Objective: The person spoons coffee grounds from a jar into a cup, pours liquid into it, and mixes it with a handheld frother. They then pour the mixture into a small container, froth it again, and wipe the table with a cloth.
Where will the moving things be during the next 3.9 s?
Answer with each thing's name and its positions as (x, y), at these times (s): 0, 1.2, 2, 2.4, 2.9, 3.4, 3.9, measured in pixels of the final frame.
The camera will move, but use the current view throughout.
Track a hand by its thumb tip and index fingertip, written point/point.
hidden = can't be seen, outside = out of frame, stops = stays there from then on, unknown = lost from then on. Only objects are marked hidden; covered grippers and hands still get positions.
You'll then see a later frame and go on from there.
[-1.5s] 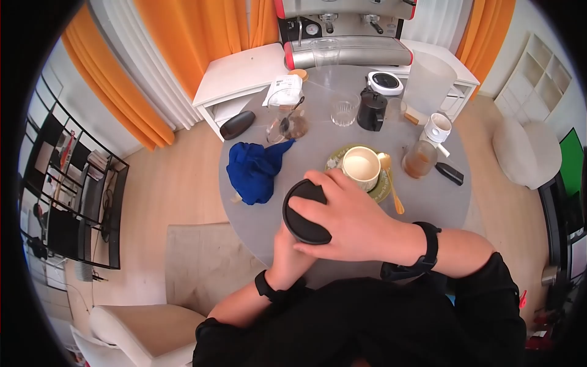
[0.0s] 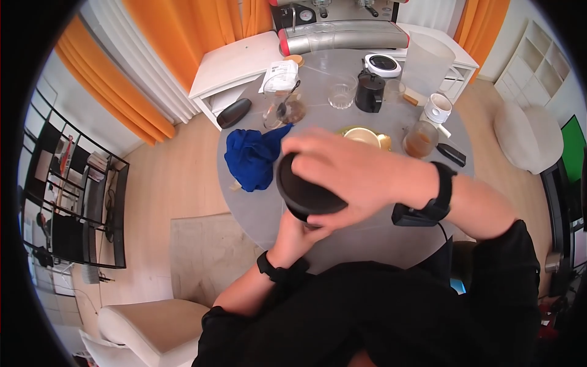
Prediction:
black coffee grinder body: (307, 195) (320, 196) (328, 199) stops
round black grinder lid with crank: (312, 184) (414, 178) stops
black coffee scoop: (286, 100) (286, 100) (291, 95) (288, 98) (286, 95) (287, 92) (309, 73)
right hand: (315, 216)/(298, 175) (354, 78)/(357, 74) (290, 78)/(292, 77) (292, 79)/(296, 81) (287, 78)/(291, 78) (296, 71)/(300, 76) (353, 47)/(347, 54)

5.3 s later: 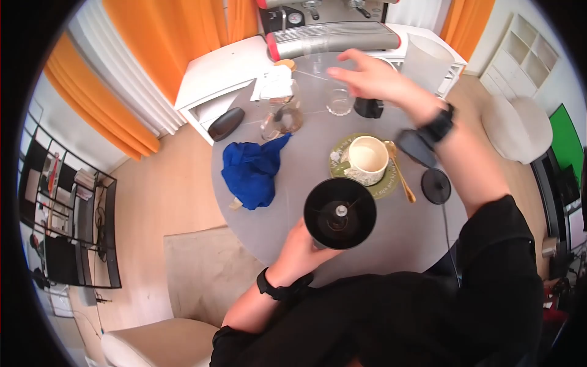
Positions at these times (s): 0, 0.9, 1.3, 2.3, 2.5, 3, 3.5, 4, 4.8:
black coffee grinder body: (340, 213) (330, 206) (325, 212) (335, 214) stops
round black grinder lid with crank: (436, 186) (470, 200) (349, 229) (355, 245) (355, 239) (355, 250) (360, 252) (350, 248) (343, 246)
right hand: (327, 71)/(339, 62) (446, 182)/(437, 170) (336, 250)/(322, 196) (353, 210)/(340, 198) (345, 222)/(340, 206) (360, 202)/(353, 199) (363, 212)/(365, 205) (365, 208)/(364, 204) (356, 218)/(356, 208)

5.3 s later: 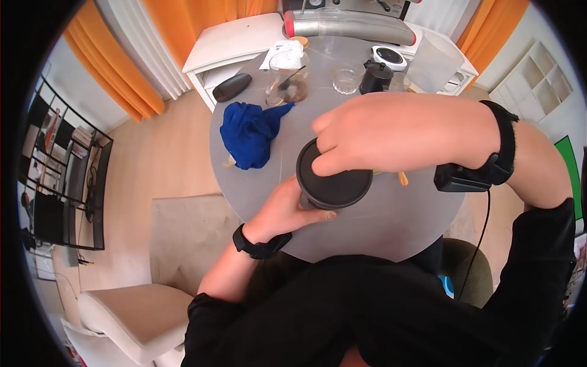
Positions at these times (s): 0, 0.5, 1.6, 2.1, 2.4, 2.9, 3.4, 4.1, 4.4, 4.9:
black coffee grinder body: (332, 181) (331, 181) (325, 182) (326, 183) (322, 189) (328, 184) (329, 182) (330, 183) (329, 187) (325, 199)
round black grinder lid with crank: (334, 172) (331, 175) (339, 173) (335, 176) (332, 183) (338, 179) (338, 176) (342, 177) (339, 181) (336, 194)
right hand: (349, 169)/(351, 160) (347, 177)/(344, 159) (363, 170)/(337, 167) (334, 180)/(338, 159) (336, 178)/(346, 171) (354, 156)/(319, 149) (341, 181)/(354, 157) (369, 164)/(359, 158) (358, 154)/(358, 153) (360, 171)/(366, 164)

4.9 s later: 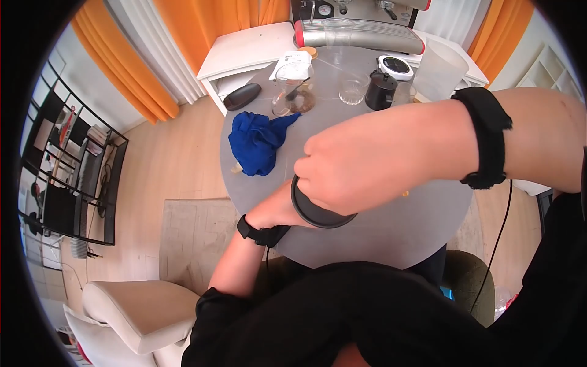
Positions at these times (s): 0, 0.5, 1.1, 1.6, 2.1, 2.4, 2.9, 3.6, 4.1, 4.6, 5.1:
black coffee grinder body: (321, 206) (324, 194) (324, 198) (325, 201) (328, 200) (326, 198) (324, 197) (329, 209) (325, 217) (333, 212) (335, 219)
round black grinder lid with crank: (323, 200) (327, 190) (330, 190) (337, 198) (333, 195) (334, 193) (335, 196) (336, 208) (335, 215) (344, 211) (342, 218)
right hand: (346, 179)/(351, 172) (321, 187)/(353, 179) (314, 178)/(345, 181) (342, 192)/(331, 173) (339, 205)/(356, 180) (333, 205)/(363, 187) (324, 199)/(357, 193) (357, 197)/(355, 191) (331, 213)/(352, 205) (330, 207)/(363, 202) (354, 209)/(356, 199)

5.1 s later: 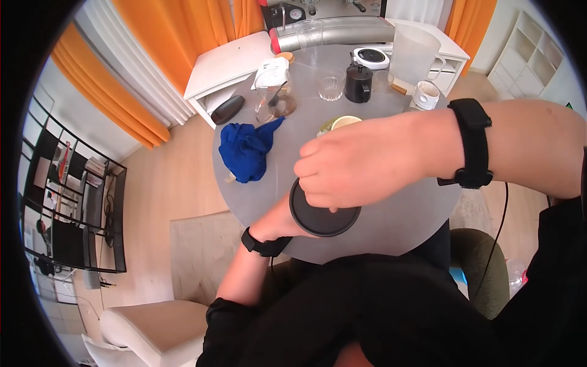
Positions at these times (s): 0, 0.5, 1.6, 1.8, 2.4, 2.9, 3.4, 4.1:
black coffee grinder body: (325, 211) (314, 207) (326, 208) (326, 205) (326, 201) (335, 201) (342, 204) (353, 200)
round black grinder lid with crank: (325, 206) (317, 203) (333, 202) (333, 199) (327, 196) (336, 198) (349, 199) (359, 195)
left hand: (331, 238)/(337, 194) (332, 236)/(337, 183) (325, 226)/(335, 201) (336, 220)/(343, 200) (340, 233)/(339, 197) (343, 227)/(339, 188) (345, 233)/(340, 176) (338, 238)/(345, 181)
right hand: (335, 196)/(335, 186) (349, 213)/(353, 211) (347, 192)/(350, 184) (339, 201)/(347, 191) (331, 219)/(338, 180) (329, 227)/(320, 156) (346, 227)/(319, 178) (356, 237)/(348, 132)

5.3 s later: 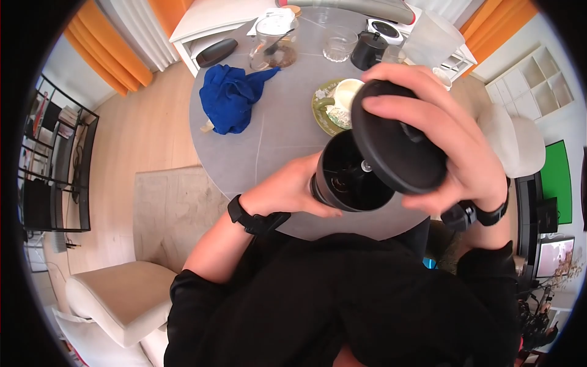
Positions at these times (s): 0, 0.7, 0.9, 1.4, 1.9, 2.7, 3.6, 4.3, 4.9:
black coffee grinder body: (354, 172) (346, 173) (347, 173) (357, 178) (396, 261) (400, 172) (366, 149) (322, 40) (311, 52)
round black grinder lid with crank: (399, 137) (423, 159) (429, 156) stops
small glass grinder jar: hidden hidden hidden hidden (328, 265) (325, 209) (308, 176) (262, 119) (234, 102)
left hand: (338, 215)/(354, 149) (334, 220)/(347, 162) (338, 219)/(349, 159) (348, 215)/(353, 157) (328, 293)/(381, 242) (341, 238)/(353, 169) (337, 202)/(327, 131) (279, 145)/(260, 97) (246, 127)/(240, 86)
right hand: (402, 215)/(380, 104) (411, 170)/(431, 144) (412, 189)/(447, 116) (348, 201)/(346, 142) (416, 309)/(388, 295) (419, 239)/(378, 124) (377, 202)/(337, 91) (309, 45)/(332, 3) (300, 61)/(321, 24)

